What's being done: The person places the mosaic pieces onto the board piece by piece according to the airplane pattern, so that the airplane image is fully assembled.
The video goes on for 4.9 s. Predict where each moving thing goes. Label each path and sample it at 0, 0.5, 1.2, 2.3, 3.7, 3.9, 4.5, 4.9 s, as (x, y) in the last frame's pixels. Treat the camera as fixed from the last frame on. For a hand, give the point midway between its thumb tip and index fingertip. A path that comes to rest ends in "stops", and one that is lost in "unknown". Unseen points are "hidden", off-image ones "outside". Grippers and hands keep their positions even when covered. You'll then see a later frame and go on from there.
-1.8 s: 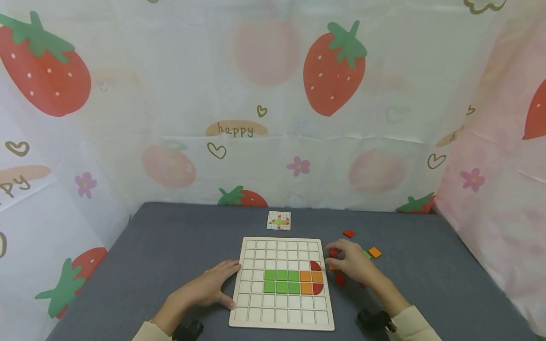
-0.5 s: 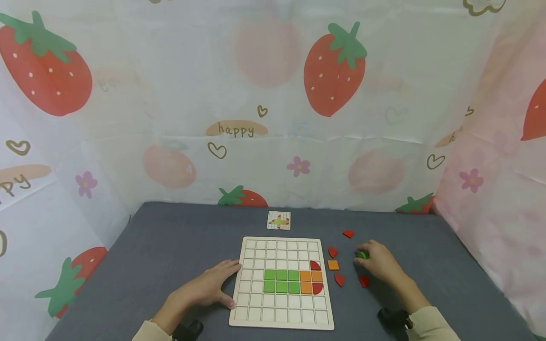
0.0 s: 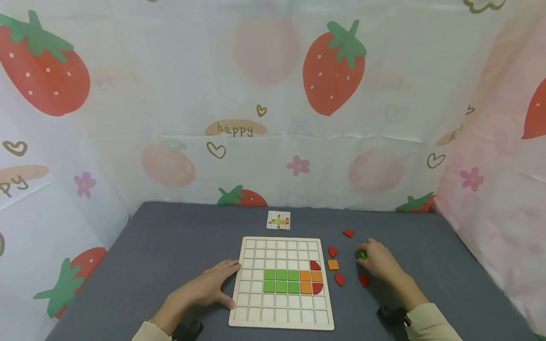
green square tile: (362, 255) (362, 255) (361, 255) (359, 257) (317, 255) (310, 255) (289, 259) (274, 266)
right hand: (347, 251) (349, 252) (349, 254) (347, 253) (307, 250) (301, 251) (280, 255) (267, 262)

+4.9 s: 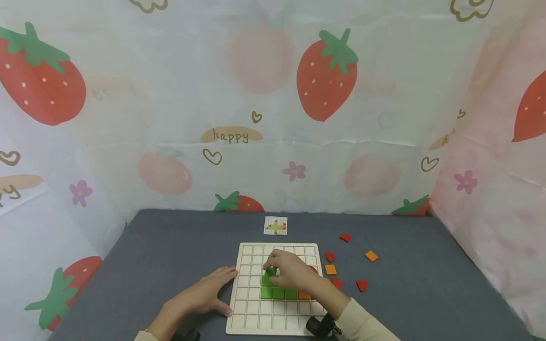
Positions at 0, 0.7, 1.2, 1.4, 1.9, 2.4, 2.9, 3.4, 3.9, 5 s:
green square tile: (270, 272) (255, 284) (253, 290) stops
right hand: (264, 267) (250, 281) (249, 287) (249, 287) (248, 287) (248, 287) (248, 287) (251, 279) (273, 264) (326, 266)

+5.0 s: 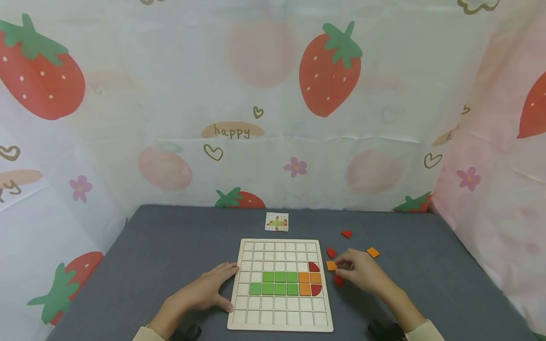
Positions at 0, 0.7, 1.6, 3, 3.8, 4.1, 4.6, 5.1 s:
red quarter-circle tile: hidden hidden (363, 279) (364, 278) (362, 276) (359, 274) (355, 270) (345, 263)
right hand: (327, 262) (347, 270) (351, 276) (350, 275) (350, 274) (348, 272) (343, 266) (332, 259)

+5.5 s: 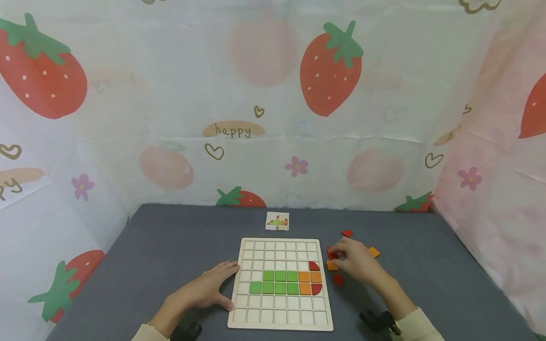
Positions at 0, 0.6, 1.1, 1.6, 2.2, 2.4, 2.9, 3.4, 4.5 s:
red quarter-circle tile: (333, 256) (315, 252) (300, 251) (286, 251) (269, 259) (260, 261) (255, 270) (255, 273) (257, 276)
right hand: (323, 253) (306, 249) (292, 249) (279, 250) (262, 256) (255, 258) (251, 266) (253, 269) (253, 265)

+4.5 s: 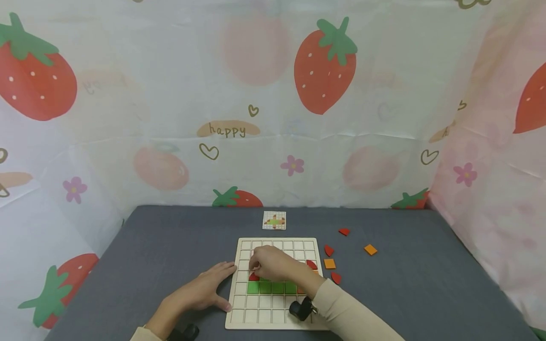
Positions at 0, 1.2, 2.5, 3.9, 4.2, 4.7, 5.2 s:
right hand: (250, 265) (301, 230) (332, 227) stops

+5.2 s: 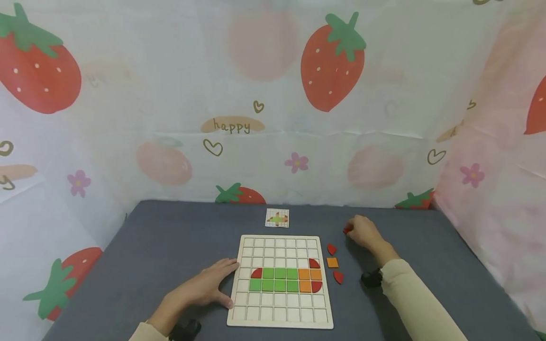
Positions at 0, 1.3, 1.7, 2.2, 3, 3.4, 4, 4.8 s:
red quarter-circle tile: (347, 229) (317, 238) (301, 242) (277, 252) (251, 273) (245, 278) (241, 284) (241, 286)
right hand: (339, 227) (308, 235) (293, 240) (271, 249) (247, 268) (242, 274) (240, 279) (239, 280)

